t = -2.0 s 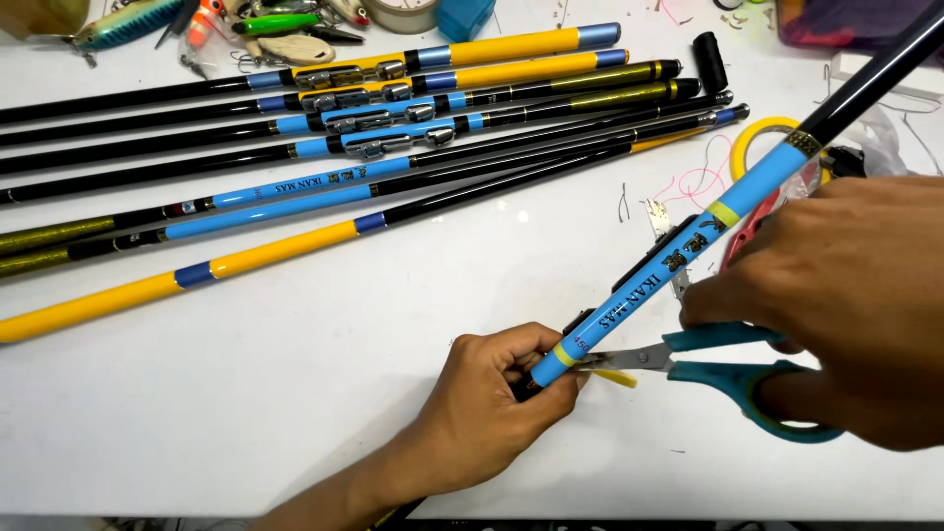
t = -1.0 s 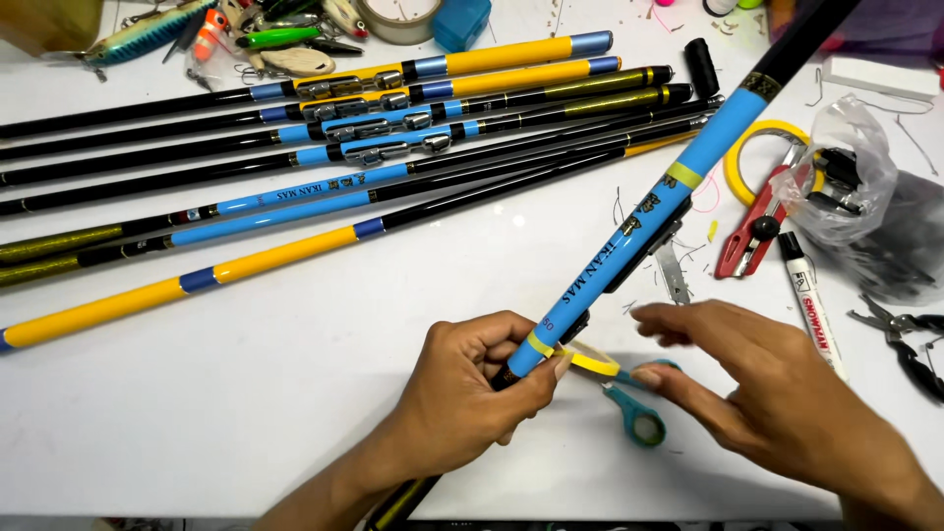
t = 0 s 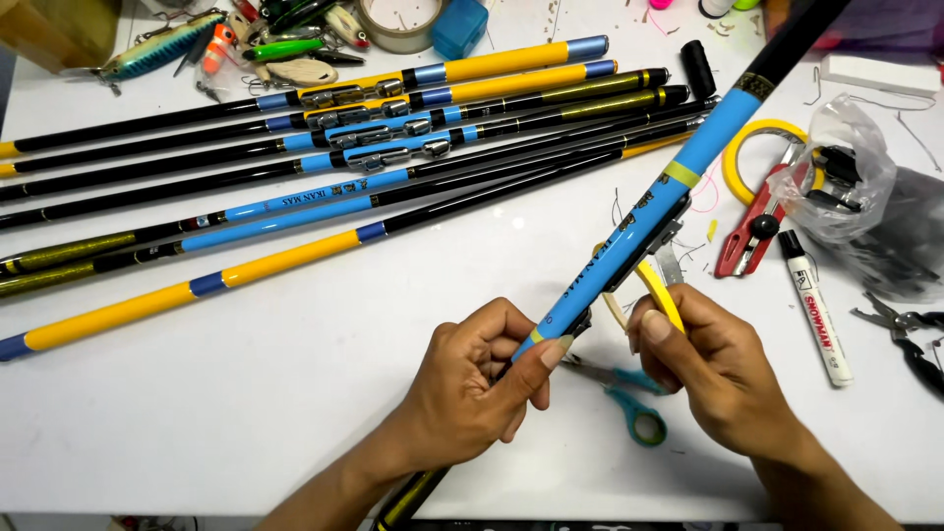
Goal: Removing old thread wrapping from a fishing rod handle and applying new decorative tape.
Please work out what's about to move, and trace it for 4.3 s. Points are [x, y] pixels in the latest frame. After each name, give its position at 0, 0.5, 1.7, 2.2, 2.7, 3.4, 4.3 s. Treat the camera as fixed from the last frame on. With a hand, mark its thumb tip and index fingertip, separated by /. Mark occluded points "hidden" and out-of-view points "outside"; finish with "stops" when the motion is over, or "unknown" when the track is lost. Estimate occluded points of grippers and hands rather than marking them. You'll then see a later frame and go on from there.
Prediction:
blue and black fishing rod: [617, 252] [630, 264] [617, 218] [613, 221] [625, 230] stops
thin yellow tape roll: [640, 291] [677, 286] [677, 297] [622, 347] [610, 360] [610, 361] [627, 341]
left hand: [557, 350]/[540, 360] [515, 331]/[553, 361] [561, 347]/[557, 362] [530, 311]/[554, 365] [537, 323]/[560, 369] [548, 329]/[558, 371] [542, 326]/[541, 386]
right hand: [648, 322]/[629, 343] [622, 355]/[668, 335] [742, 335]/[675, 326] [667, 370]/[620, 370] [632, 377]/[596, 381] [626, 372]/[590, 383] [624, 357]/[628, 384]

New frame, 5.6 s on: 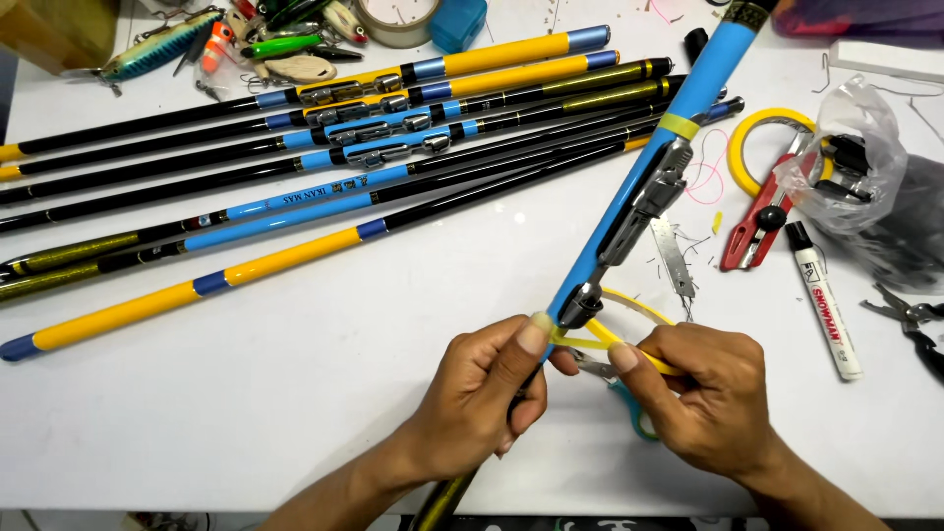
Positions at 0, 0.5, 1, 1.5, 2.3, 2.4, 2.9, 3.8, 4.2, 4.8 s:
blue and black fishing rod: [618, 221] [652, 234] [653, 233] [667, 242] [656, 247] [655, 246] [687, 258] [674, 254] [679, 268] [664, 288]
thin yellow tape roll: [631, 332] [635, 334] [651, 340] [649, 346] [646, 351] [644, 350] [641, 345] [638, 343] [622, 351] [603, 348]
left hand: [535, 329]/[566, 378] [583, 386]/[581, 359] [575, 378]/[587, 355] [575, 381]/[604, 383] [591, 396]/[569, 367] [587, 394]/[564, 366] [586, 386]/[603, 386] [592, 383]/[592, 371] [593, 393]/[605, 391] [590, 396]/[573, 370]
right hand: [621, 349]/[641, 386] [631, 353]/[653, 393] [644, 360]/[659, 401] [641, 364]/[660, 406] [635, 369]/[662, 414] [635, 369]/[659, 412] [636, 367]/[661, 407] [631, 365]/[649, 404] [619, 367]/[644, 408] [628, 386]/[607, 405]

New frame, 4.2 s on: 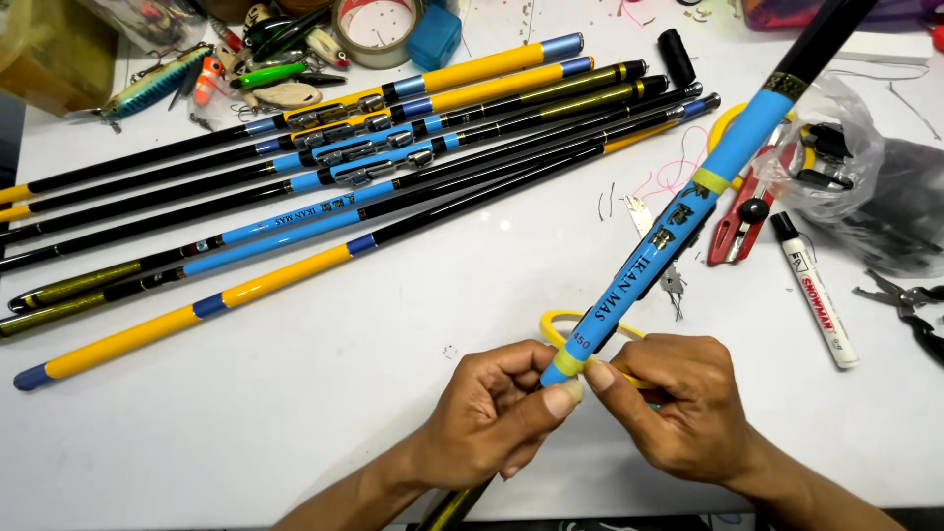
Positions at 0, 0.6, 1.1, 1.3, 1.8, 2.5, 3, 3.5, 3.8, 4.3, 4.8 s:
blue and black fishing rod: [645, 265] [632, 285] [602, 280] [574, 260] [563, 249] [567, 253] [591, 269] [597, 275] [584, 263] stops
teal-handled scissors: [600, 390] [600, 390] [600, 390] [600, 390] [600, 378] [691, 373] [647, 355] [660, 358] [659, 335] [593, 347] [593, 347]
thin yellow tape roll: [597, 350] [578, 348] [546, 369] [540, 365] [520, 346] [539, 348] [550, 363] [543, 365] [540, 354] [545, 358] [607, 355]
left hand: [567, 392]/[582, 389] [566, 395]/[550, 371] [546, 385]/[535, 389] [528, 369]/[516, 378] [514, 357]/[501, 369] [518, 362]/[507, 378] [530, 374]/[532, 372] [532, 381]/[530, 381] [526, 370]/[521, 377] [528, 370]/[520, 377] [501, 344]/[489, 354]
right hand: [594, 365]/[623, 405] [601, 383]/[587, 403] [588, 389]/[558, 370] [614, 379]/[598, 347] [645, 413]/[622, 358] [739, 412]/[715, 320] [723, 386]/[656, 311] [757, 368]/[713, 333] [702, 392]/[699, 347] [602, 369]/[597, 327] [586, 417]/[587, 399]

